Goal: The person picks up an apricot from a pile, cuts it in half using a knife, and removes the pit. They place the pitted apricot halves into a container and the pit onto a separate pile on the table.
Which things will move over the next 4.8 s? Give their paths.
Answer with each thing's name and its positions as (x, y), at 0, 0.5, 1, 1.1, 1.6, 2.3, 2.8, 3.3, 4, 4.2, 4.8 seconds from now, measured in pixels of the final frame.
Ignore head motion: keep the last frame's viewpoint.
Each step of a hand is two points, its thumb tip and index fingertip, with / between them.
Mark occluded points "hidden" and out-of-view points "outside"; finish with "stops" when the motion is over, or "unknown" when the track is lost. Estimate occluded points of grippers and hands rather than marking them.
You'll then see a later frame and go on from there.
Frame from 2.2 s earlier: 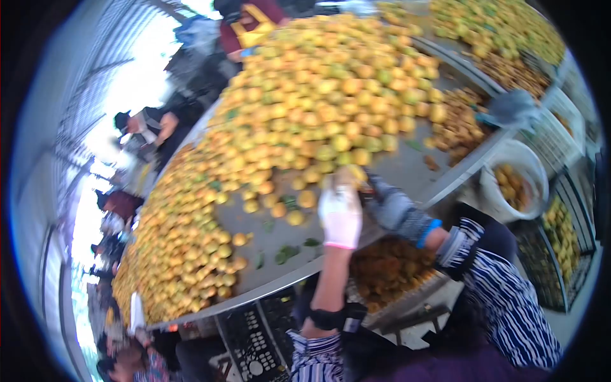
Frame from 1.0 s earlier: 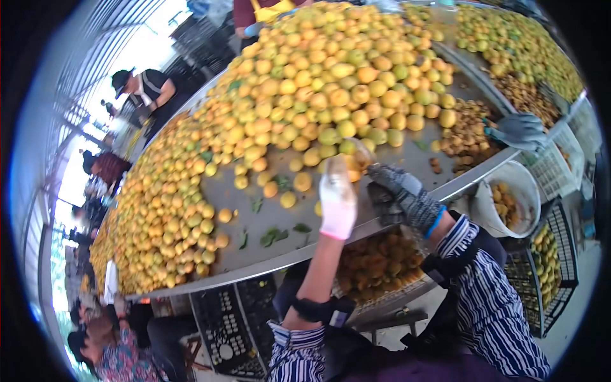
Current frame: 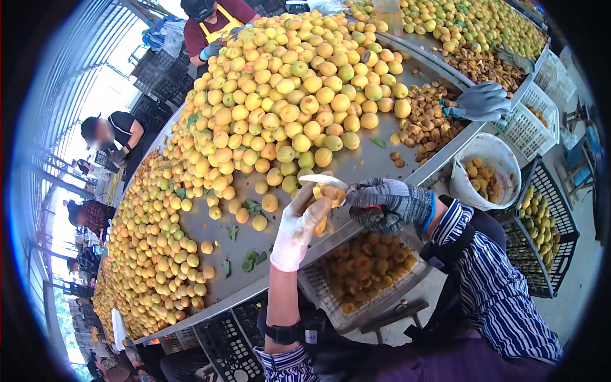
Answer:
curved knife with red handle: (346, 188) (345, 162) (335, 169) (334, 167) (394, 31) (373, 92) (343, 117) (329, 142) (369, 101) (355, 124) (348, 111)
yellow-orange apricot: (327, 199) (326, 190) (324, 213) (328, 215) (320, 183) (337, 198) (333, 208) (345, 219) (345, 212) (345, 216) (352, 218)
brown apricot pit: hidden hidden hidden hidden (320, 176) (334, 192) (331, 204) (336, 206) (343, 209) (343, 212) (349, 216)
left hand: (327, 200)/(329, 187) (319, 194)/(321, 188) (304, 194)/(337, 197) (307, 192)/(337, 192) (319, 186)/(322, 161) (298, 172)/(349, 189) (317, 185)/(336, 179) (335, 205)/(335, 194) (332, 189)/(344, 173) (351, 208)/(347, 188) (346, 206)/(338, 191)
right hand: (353, 194)/(355, 211) (331, 182)/(337, 188) (327, 191)/(322, 181) (327, 189)/(323, 177) (365, 43)/(332, 34) (335, 89)/(316, 96) (303, 130)/(297, 121) (290, 167)/(278, 149) (334, 102)/(324, 114) (317, 140)/(308, 126) (330, 121)/(319, 128)

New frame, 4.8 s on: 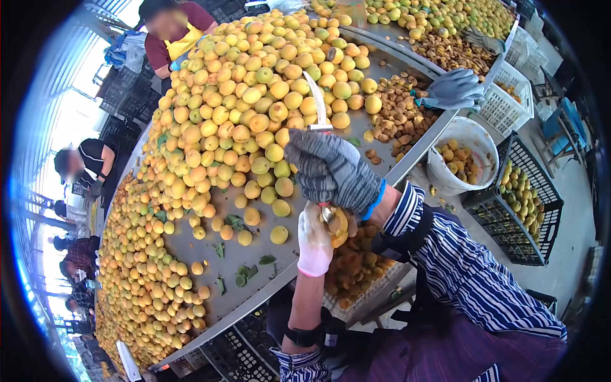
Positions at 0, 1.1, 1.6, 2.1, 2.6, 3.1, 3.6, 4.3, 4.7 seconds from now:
curved knife with red handle: (322, 125) (338, 166) (425, 112) (338, 144) (309, 178) (311, 182) (299, 209) (301, 212) (306, 211)
yellow-orange apricot: (336, 226) (293, 214) hidden hidden hidden hidden hidden hidden hidden
small orange apricot: (226, 232) (226, 232) (226, 232) (224, 231) (248, 213) (292, 201) (252, 206) (262, 202) (271, 204)
left hand: (329, 214)/(319, 201) (278, 209)/(295, 202) (345, 257)/(338, 242) (226, 226)/(214, 232) (260, 216)/(237, 209) (296, 210)/(284, 190) (248, 213)/(244, 197) (256, 205)/(261, 195) (260, 199)/(273, 197)
right hand: (304, 139)/(293, 147) (328, 179)/(329, 162) (422, 70)/(414, 75) (343, 142)/(335, 152) (308, 192)/(307, 194) (306, 196)/(308, 203) (306, 222)/(305, 219) (302, 224)/(305, 221) (308, 221)/(311, 222)

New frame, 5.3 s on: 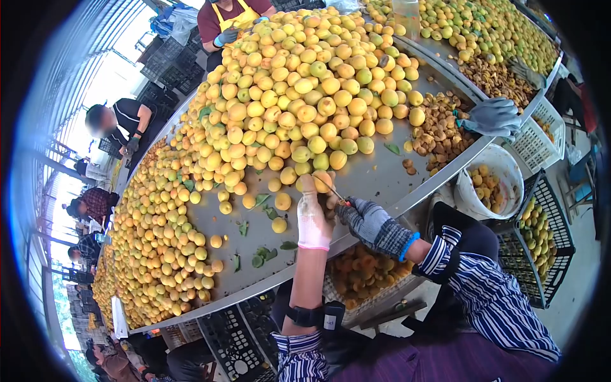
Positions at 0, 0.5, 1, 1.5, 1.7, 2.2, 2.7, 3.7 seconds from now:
curved knife with red handle: (342, 200) (352, 193) (357, 188) (351, 197) (356, 191) (353, 190) (362, 174) (351, 198)
small orange apricot: (321, 181) (331, 177) (336, 174) (337, 179) (344, 181) (338, 179) (337, 178) (321, 194)
left hand: (303, 175)/(331, 179) (322, 173)/(336, 177) (329, 170)/(340, 176) (325, 174)/(342, 182) (339, 177)/(344, 180) (341, 182)/(336, 182) (320, 180)/(336, 177) (315, 194)/(325, 180)
right hand: (340, 210)/(341, 211) (350, 202)/(352, 206) (353, 196)/(356, 209) (350, 206)/(354, 209) (355, 200)/(355, 189) (352, 202)/(348, 170) (372, 179)/(365, 189) (365, 201)/(350, 209)

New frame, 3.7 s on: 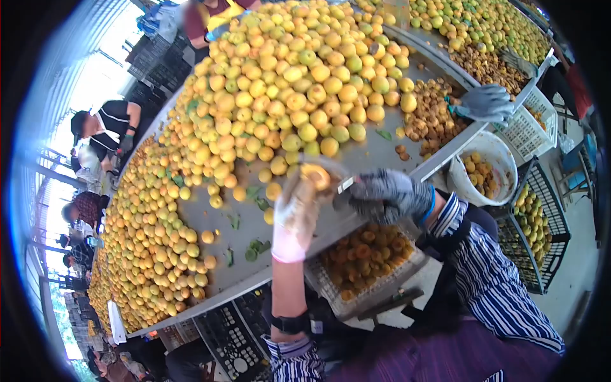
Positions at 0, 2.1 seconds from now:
curved knife with red handle: (346, 182) (397, 116)
small orange apricot: (315, 179) (368, 193)
left hand: (309, 179)/(318, 165) (353, 173)/(377, 188)
right hand: (361, 185)/(346, 194) (378, 117)/(369, 126)

